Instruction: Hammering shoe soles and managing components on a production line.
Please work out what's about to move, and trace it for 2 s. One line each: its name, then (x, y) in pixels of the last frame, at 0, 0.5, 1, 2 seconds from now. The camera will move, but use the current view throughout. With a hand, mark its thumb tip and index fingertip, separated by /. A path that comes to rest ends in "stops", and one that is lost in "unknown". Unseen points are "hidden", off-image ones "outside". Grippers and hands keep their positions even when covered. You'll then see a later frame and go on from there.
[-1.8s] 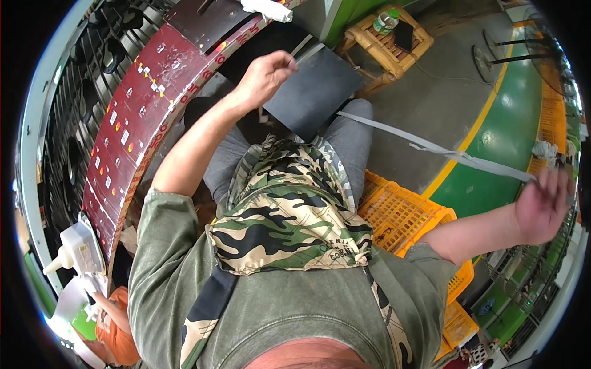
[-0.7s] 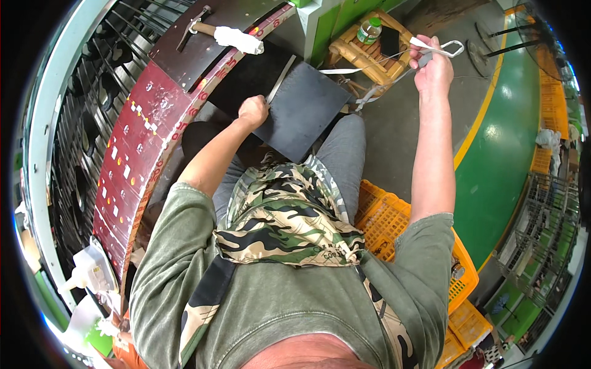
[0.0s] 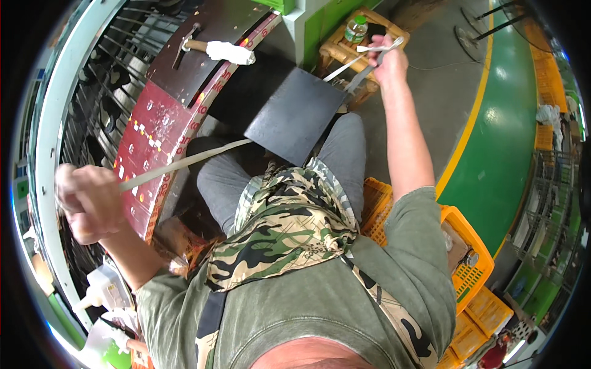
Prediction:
long gray fabric strap: (356, 65) (480, 50) (536, 32) (307, 106)
left hand: (87, 239)/(73, 184) (448, 28)/outside (520, 44)/(514, 64) (265, 32)/(280, 32)

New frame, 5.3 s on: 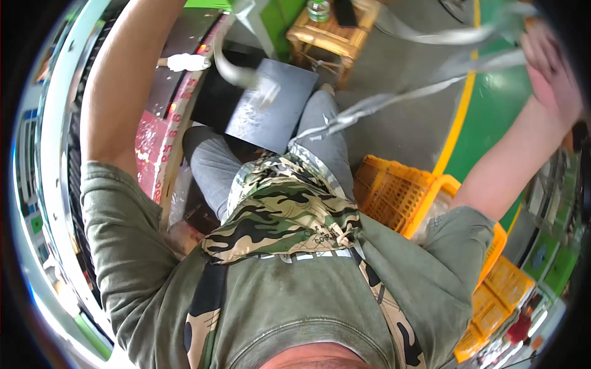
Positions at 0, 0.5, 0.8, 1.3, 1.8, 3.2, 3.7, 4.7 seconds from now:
long gray fabric strap: (443, 39) (487, 28) (510, 25) hidden (475, 127) hidden hidden hidden
dark gray rectangular slab: (254, 101) (254, 101) (254, 101) (254, 101) (254, 101) (264, 95) (259, 101) (228, 111)

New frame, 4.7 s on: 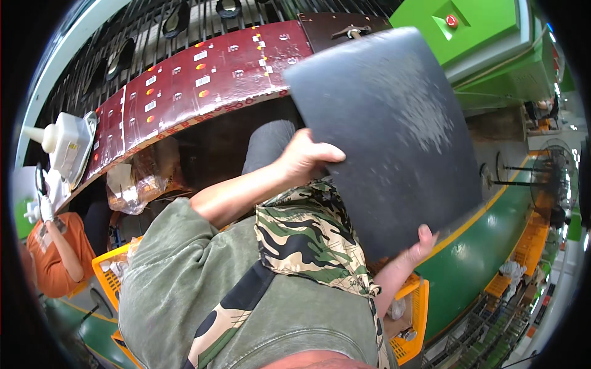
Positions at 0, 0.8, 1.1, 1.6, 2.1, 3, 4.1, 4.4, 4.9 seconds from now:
dark gray rectangular slab: (392, 138) (222, 101) (211, 100) (238, 92) stops
hammer with white-wrapped handle: (356, 32) (356, 32) (373, 52) (272, 69) (253, 88) stops
dark brown wooden board: (337, 28) (337, 28) (337, 28) (337, 28) (367, 54) (398, 167) (358, 124) stops
left hand: (342, 153)/(347, 132) (169, 108)/(172, 106) (154, 100)/(151, 112) (248, 26)/(244, 22) (325, 35)/(309, 21) (371, 159)/(368, 138) (333, 134)/(322, 141) (332, 132)/(316, 137) (328, 114)/(321, 114)
right hand: (421, 229)/(434, 205) (336, 119)/(338, 117) (383, 90)/(395, 74) (288, 105)/(287, 82) (367, 93)/(374, 93) (410, 192)/(416, 179) (371, 147)/(379, 151) (371, 144)/(373, 149) (369, 147)/(368, 147)

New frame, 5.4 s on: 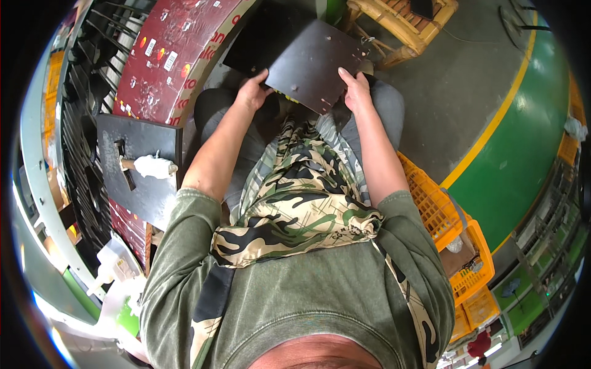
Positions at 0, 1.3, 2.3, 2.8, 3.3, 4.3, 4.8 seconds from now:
long gray fabric strap: (456, 210) (456, 210) (456, 210) (421, 215) (476, 236) (405, 173) (327, 136)
dark brown wooden board: (295, 55) (293, 51) (294, 44) (291, 43) (288, 56) stops
left hand: (268, 69)/(270, 68) (274, 73)/(269, 76) (271, 63)/(270, 67) (265, 69)/(262, 76) (464, 254)/(494, 228) (232, 53)/(238, 56) (252, 142)/(263, 128)
right hand: (340, 68)/(343, 64) (309, 98)/(316, 73) (486, 239)/(493, 232) (434, 243)/(439, 241) (481, 275)/(483, 269) (470, 284)/(479, 282) (397, 216)/(396, 209)

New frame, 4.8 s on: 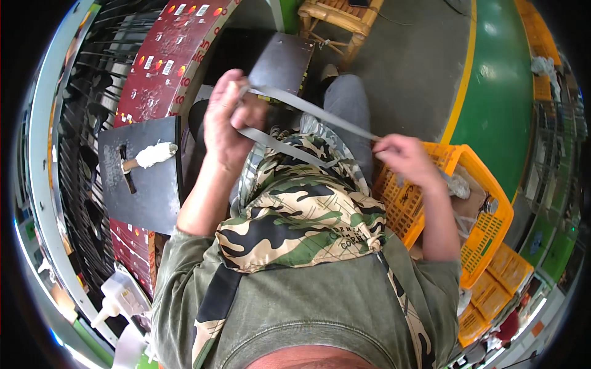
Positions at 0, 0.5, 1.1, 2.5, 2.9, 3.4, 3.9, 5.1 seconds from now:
long gray fabric strap: (300, 104) (363, 158) (334, 130) (272, 60) (255, 92) (258, 93) (260, 89) (247, 63)
left hand: (237, 91)/(244, 83) (381, 169)/(392, 139) (272, 123)/(278, 131) (238, 111)/(241, 109) (237, 104)/(241, 103) (241, 108)/(243, 107) (241, 105)/(242, 105) (230, 119)/(234, 120)
right hand: (384, 155)/(382, 150) (420, 170)/(414, 154) (514, 80)/(508, 57) (297, 25)/(294, 24) (265, 61)/(264, 65) (265, 68)/(266, 73) (264, 59)/(263, 63) (258, 125)/(257, 119)

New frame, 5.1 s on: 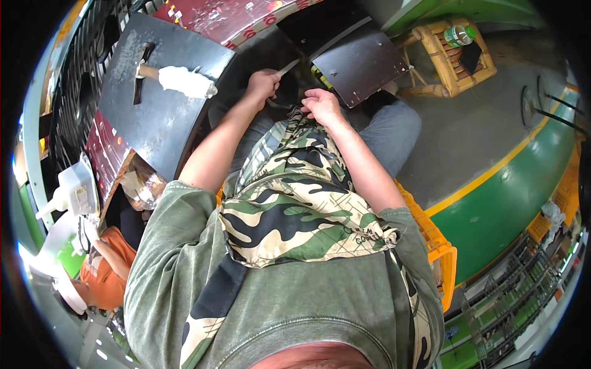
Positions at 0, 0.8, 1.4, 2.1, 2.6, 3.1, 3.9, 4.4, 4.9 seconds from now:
long gray fabric strap: (337, 39) (339, 39) (311, 53) (299, 56) (318, 49) (342, 38) (334, 42) (335, 44) (353, 43)
left hand: (280, 75)/(283, 79) (304, 77)/(300, 75) (298, 70)/(298, 72) (293, 76)/(298, 80) (293, 79)/(301, 82) (276, 64)/(277, 74) (288, 68)/(291, 75) (323, 61)/(309, 56) (313, 75)/(304, 69)
right hand: (303, 101)/(305, 93) (377, 68)/(376, 63) (371, 54)/(367, 51) (346, 46)/(341, 47) (360, 37)/(355, 33) (376, 21)/(371, 18) (324, 59)/(325, 57) (341, 41)/(343, 40) (385, 23)/(383, 22)

